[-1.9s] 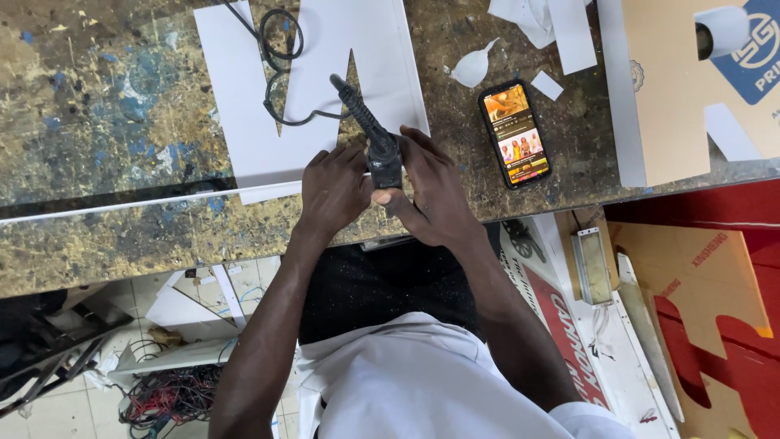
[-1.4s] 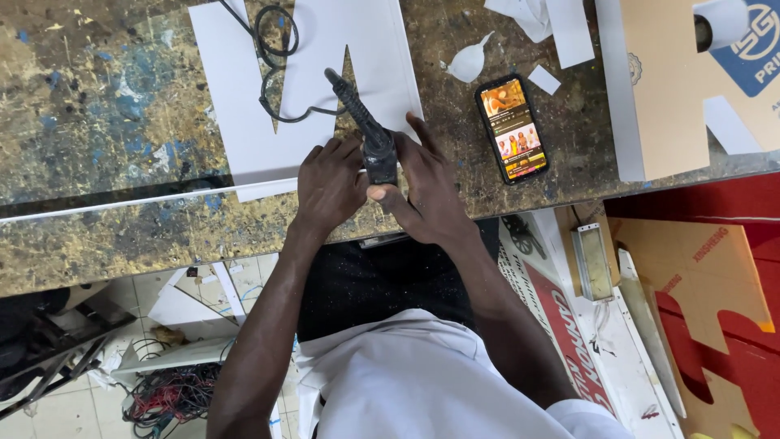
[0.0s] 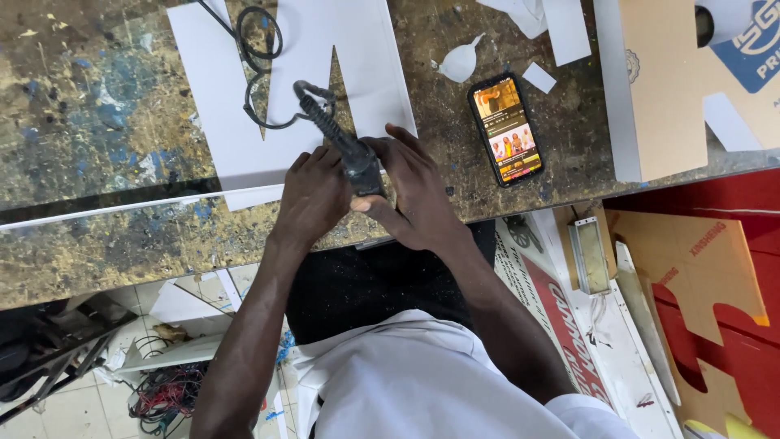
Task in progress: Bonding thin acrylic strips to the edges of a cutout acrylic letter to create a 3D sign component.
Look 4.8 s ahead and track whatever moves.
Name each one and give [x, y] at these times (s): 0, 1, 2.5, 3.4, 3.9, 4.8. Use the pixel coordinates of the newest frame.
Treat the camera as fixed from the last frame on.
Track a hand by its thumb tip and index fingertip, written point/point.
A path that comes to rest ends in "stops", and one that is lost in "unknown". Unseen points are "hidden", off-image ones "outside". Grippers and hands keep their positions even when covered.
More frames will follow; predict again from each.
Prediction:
black corded flat iron: [351, 151] hidden [414, 39] stops
white acrylic letter N: [296, 76] [293, 86] [312, 224] stops
long white acrylic strip: [177, 200] [135, 167] [165, 184] [182, 185] [188, 186] [200, 186]
left hand: [353, 185]/[352, 173] [283, 182]/[304, 168] [333, 187]/[333, 167] [382, 183]/[392, 176] [383, 186]/[391, 174] [388, 187]/[393, 182]

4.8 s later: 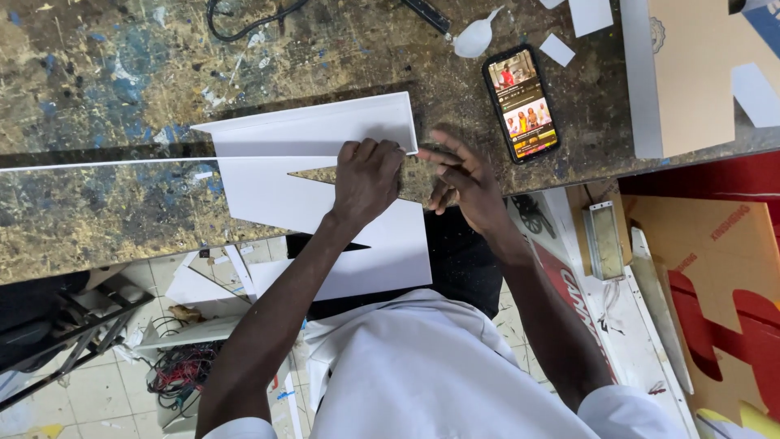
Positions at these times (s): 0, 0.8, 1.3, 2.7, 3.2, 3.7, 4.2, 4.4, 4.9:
white acrylic letter N: [319, 200] [320, 200] [320, 199] [309, 178] [308, 172] [309, 176] [309, 176] [314, 178] [317, 195]
long white acrylic strip: [210, 159] [211, 158] [217, 156] [222, 140] [228, 137] [228, 141] [224, 139] [218, 140] [224, 151]
small white glue bottle: [474, 38] [474, 38] [474, 38] [399, 81] [388, 100] [380, 104] [408, 86] [475, 88] [436, 83]
left hand: [397, 163]/[402, 157] [406, 155]/[400, 159] [402, 159]/[401, 159] [397, 143]/[393, 149] [394, 147]/[394, 150] [395, 150]/[395, 153] [398, 147]/[396, 150] [401, 150]/[398, 154] [398, 157]/[397, 154]
right hand: [441, 170]/[434, 135] [438, 174]/[434, 136] [454, 152]/[455, 124] [378, 100]/[388, 75] [371, 118]/[373, 95] [367, 120]/[364, 97] [391, 106]/[399, 82] [477, 79]/[483, 81] [426, 91]/[447, 68]

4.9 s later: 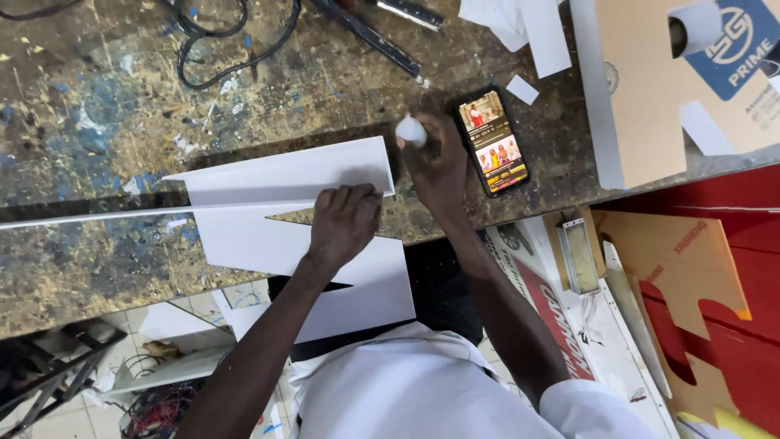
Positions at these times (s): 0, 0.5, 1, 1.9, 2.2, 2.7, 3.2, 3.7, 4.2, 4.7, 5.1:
white acrylic letter N: [299, 244] [299, 245] [300, 243] [300, 244] [299, 245] [302, 244] [300, 243] [297, 235] [291, 229] stops
long white acrylic strip: [201, 209] [177, 214] [165, 214] [159, 229] [159, 231] [158, 226] [166, 226] [178, 218] [179, 214] stops
small white glue bottle: [411, 130] [405, 128] [405, 128] [405, 128] [405, 128] [405, 128] [405, 141] [401, 150] [351, 169] [349, 174] [341, 177]
left hand: [378, 201]/[376, 200] [378, 199]/[377, 199] [375, 203]/[377, 198] [320, 209]/[322, 209] stops
right hand: [402, 139]/[420, 117] [424, 157]/[429, 156] [391, 189]/[393, 178] [387, 190]/[388, 189] [385, 193]/[375, 194] [420, 158]/[432, 134] [415, 140]/[407, 119] [379, 160]/[400, 119] [332, 171]/[319, 151] [326, 175]/[316, 156] [313, 175]/[301, 157]

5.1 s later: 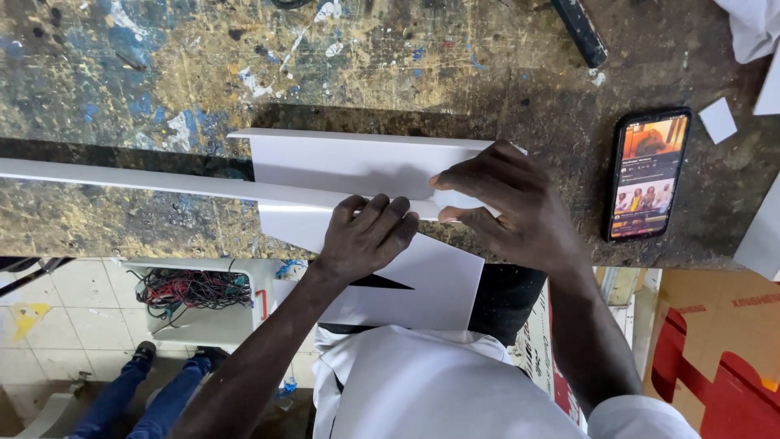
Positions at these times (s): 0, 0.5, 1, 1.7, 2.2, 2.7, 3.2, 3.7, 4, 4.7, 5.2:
white acrylic letter N: [372, 237] [371, 236] [373, 241] [376, 245] [377, 242] [376, 261] [372, 250] [378, 252] [378, 263] stops
long white acrylic strip: [246, 190] [246, 191] [246, 194] [230, 204] [229, 206] [200, 219] [186, 213] [189, 221] [183, 236] [199, 241] [199, 233]
small white glue bottle: [458, 201] [486, 196] [491, 205] [574, 186] [544, 153] stops
left hand: [412, 219]/[412, 220] [410, 215]/[411, 217] [413, 210]/[404, 225] [412, 211]/[410, 220] [410, 215]/[409, 220] [409, 217]/[409, 224] [402, 217]/[404, 222] [399, 218]/[411, 222] [395, 219]/[408, 218] [353, 219]/[354, 218] [376, 218]/[376, 225]
right hand: [435, 208]/[430, 184] [474, 206]/[461, 175] [476, 215]/[471, 182] [553, 202]/[591, 165] [544, 201]/[615, 173] [441, 228]/[530, 201] [564, 245]/[582, 227] [511, 272]/[494, 266] [465, 242]/[454, 243] [465, 229]/[456, 237] [468, 227]/[460, 237]

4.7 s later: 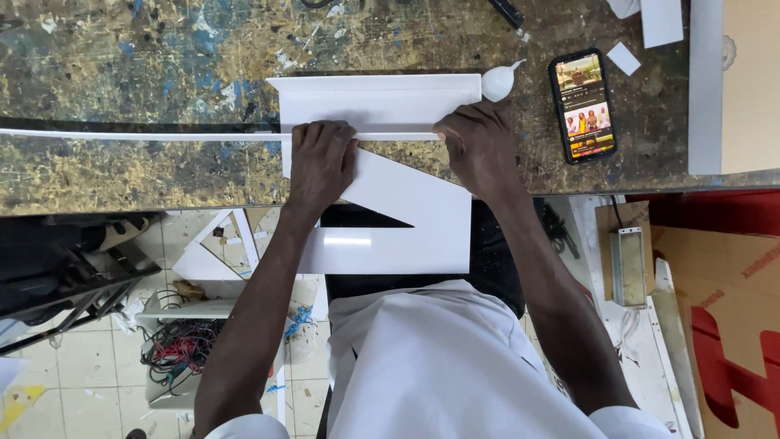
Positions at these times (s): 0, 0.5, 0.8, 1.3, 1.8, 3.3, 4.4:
white acrylic letter N: [379, 177] [380, 177] [380, 178] [382, 180] [381, 181] [377, 159] [378, 153]
long white acrylic strip: [240, 137] [240, 134] [236, 130] [225, 131] [224, 133] [262, 121] [276, 124]
small white glue bottle: [498, 82] [498, 82] [498, 82] [498, 82] [498, 82] [414, 93] [409, 95]
left hand: [357, 139]/[357, 130] [375, 140]/[374, 140] [376, 139]/[375, 140] [376, 142]/[377, 140] [376, 147]/[377, 145] [380, 141]/[378, 145] [374, 148]/[378, 141]
right hand: [444, 133]/[437, 137] [447, 135]/[440, 138] [446, 133]/[439, 136] [443, 130]/[437, 134] [456, 129]/[447, 128] [401, 96]/[396, 78] [394, 106]/[391, 78]

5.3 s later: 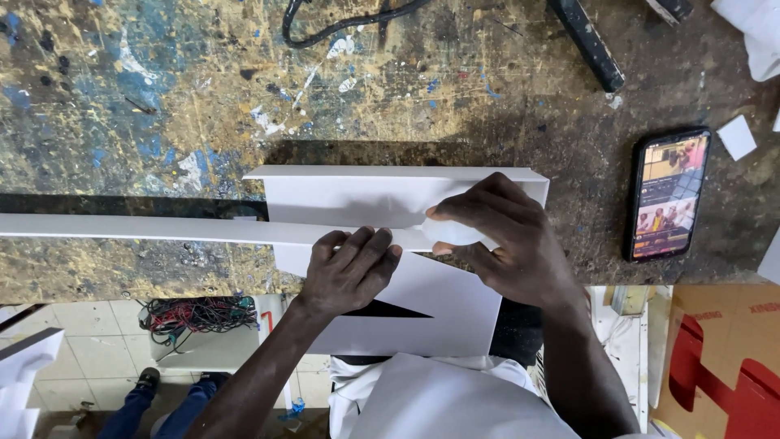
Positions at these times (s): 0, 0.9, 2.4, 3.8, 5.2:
white acrylic letter N: [395, 271] [396, 283] [403, 275] [440, 296] [435, 288]
long white acrylic strip: [266, 232] [234, 246] [238, 253] [248, 279] [257, 258]
small white glue bottle: [453, 232] [592, 227] [584, 204] [520, 156] [520, 156]
left hand: [394, 250]/[395, 250] [391, 246]/[390, 259] [385, 243]/[402, 238] [378, 248]/[390, 244] [389, 240]/[394, 242]
right hand: [434, 246]/[435, 209] [565, 235]/[602, 211] [570, 211]/[615, 185] [514, 260]/[514, 263] [483, 249]/[492, 246]

